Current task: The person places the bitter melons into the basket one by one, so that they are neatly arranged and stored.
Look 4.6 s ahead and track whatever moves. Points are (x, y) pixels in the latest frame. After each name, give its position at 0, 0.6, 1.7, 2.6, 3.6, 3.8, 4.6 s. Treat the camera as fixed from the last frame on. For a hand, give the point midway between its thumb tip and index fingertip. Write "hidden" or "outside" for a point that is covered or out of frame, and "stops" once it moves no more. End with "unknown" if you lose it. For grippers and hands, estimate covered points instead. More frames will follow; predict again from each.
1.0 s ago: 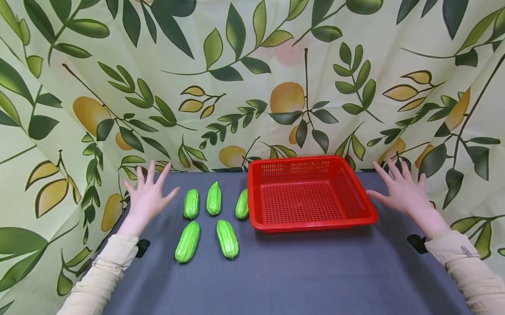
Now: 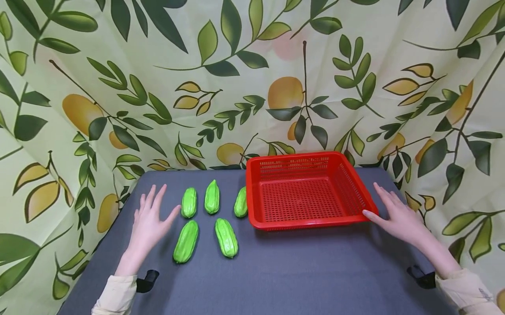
green bitter melon: (185, 242) (185, 242) (185, 242) (187, 240) (185, 237) (186, 232) (201, 206)
left hand: (172, 197) (172, 212) (169, 242) (182, 248) (181, 245) (182, 238) (196, 214)
right hand: (374, 199) (376, 209) stops

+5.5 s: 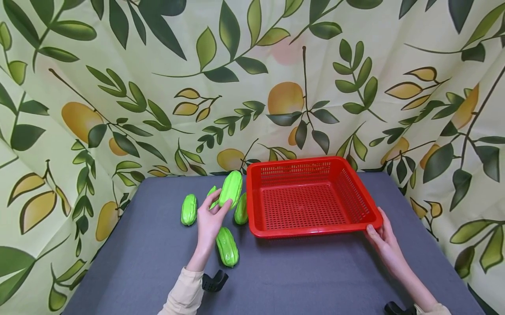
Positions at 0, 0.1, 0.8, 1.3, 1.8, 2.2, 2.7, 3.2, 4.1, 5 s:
green bitter melon: (230, 190) (232, 189) (250, 174) (261, 167) (272, 163) (278, 167) (278, 172) (278, 181) (273, 192) (272, 199)
left hand: (227, 196) (230, 195) (250, 177) (261, 169) (274, 164) (280, 166) (280, 173) (280, 180) (274, 193) (274, 203)

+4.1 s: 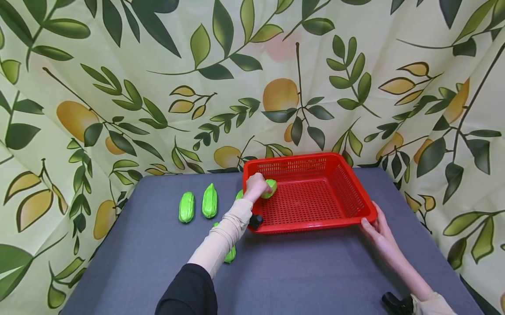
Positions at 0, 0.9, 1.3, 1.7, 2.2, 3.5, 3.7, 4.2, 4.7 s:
green bitter melon: (230, 253) (230, 253) (230, 253) (230, 253) (230, 253) (230, 253) (230, 253) (230, 253) (209, 239)
left hand: (270, 190) (270, 200) (271, 193) (272, 182) (257, 180) (214, 223) (214, 227) (218, 238) (222, 246)

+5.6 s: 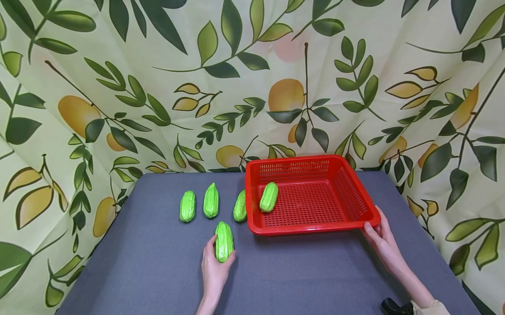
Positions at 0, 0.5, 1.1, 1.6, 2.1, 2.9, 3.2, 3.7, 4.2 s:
green bitter melon: (224, 242) (224, 243) (220, 238) (220, 233) (222, 224) (225, 207) (228, 201) (237, 191) (246, 181)
left hand: (226, 247) (225, 248) (222, 243) (221, 237) (223, 228) (226, 211) (230, 204) (240, 193) (248, 182)

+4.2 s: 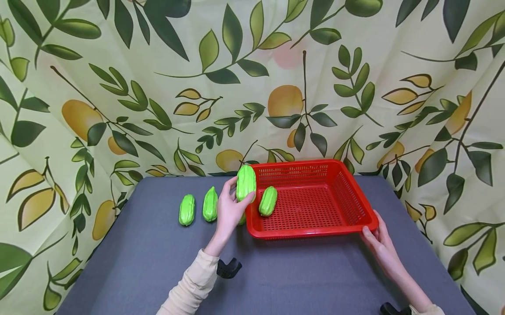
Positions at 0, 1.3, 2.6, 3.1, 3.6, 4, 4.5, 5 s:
green bitter melon: (246, 184) (278, 168) (292, 178) (290, 185) (290, 192) (289, 195) (287, 196) (284, 198)
left hand: (248, 185) (283, 168) (296, 178) (295, 185) (294, 193) (295, 196) (291, 198) (290, 195)

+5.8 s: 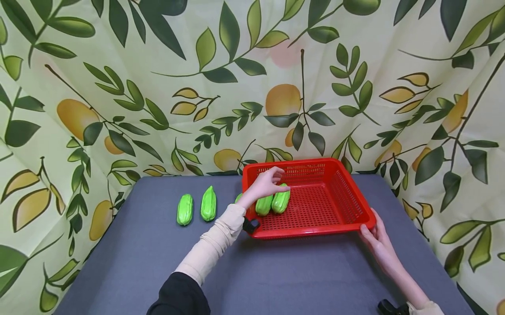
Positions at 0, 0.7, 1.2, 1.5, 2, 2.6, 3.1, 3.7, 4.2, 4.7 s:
left hand: (290, 181) (270, 174) (251, 179) (240, 180) (222, 185) (195, 196) (181, 202) (177, 208) (183, 211) (183, 211)

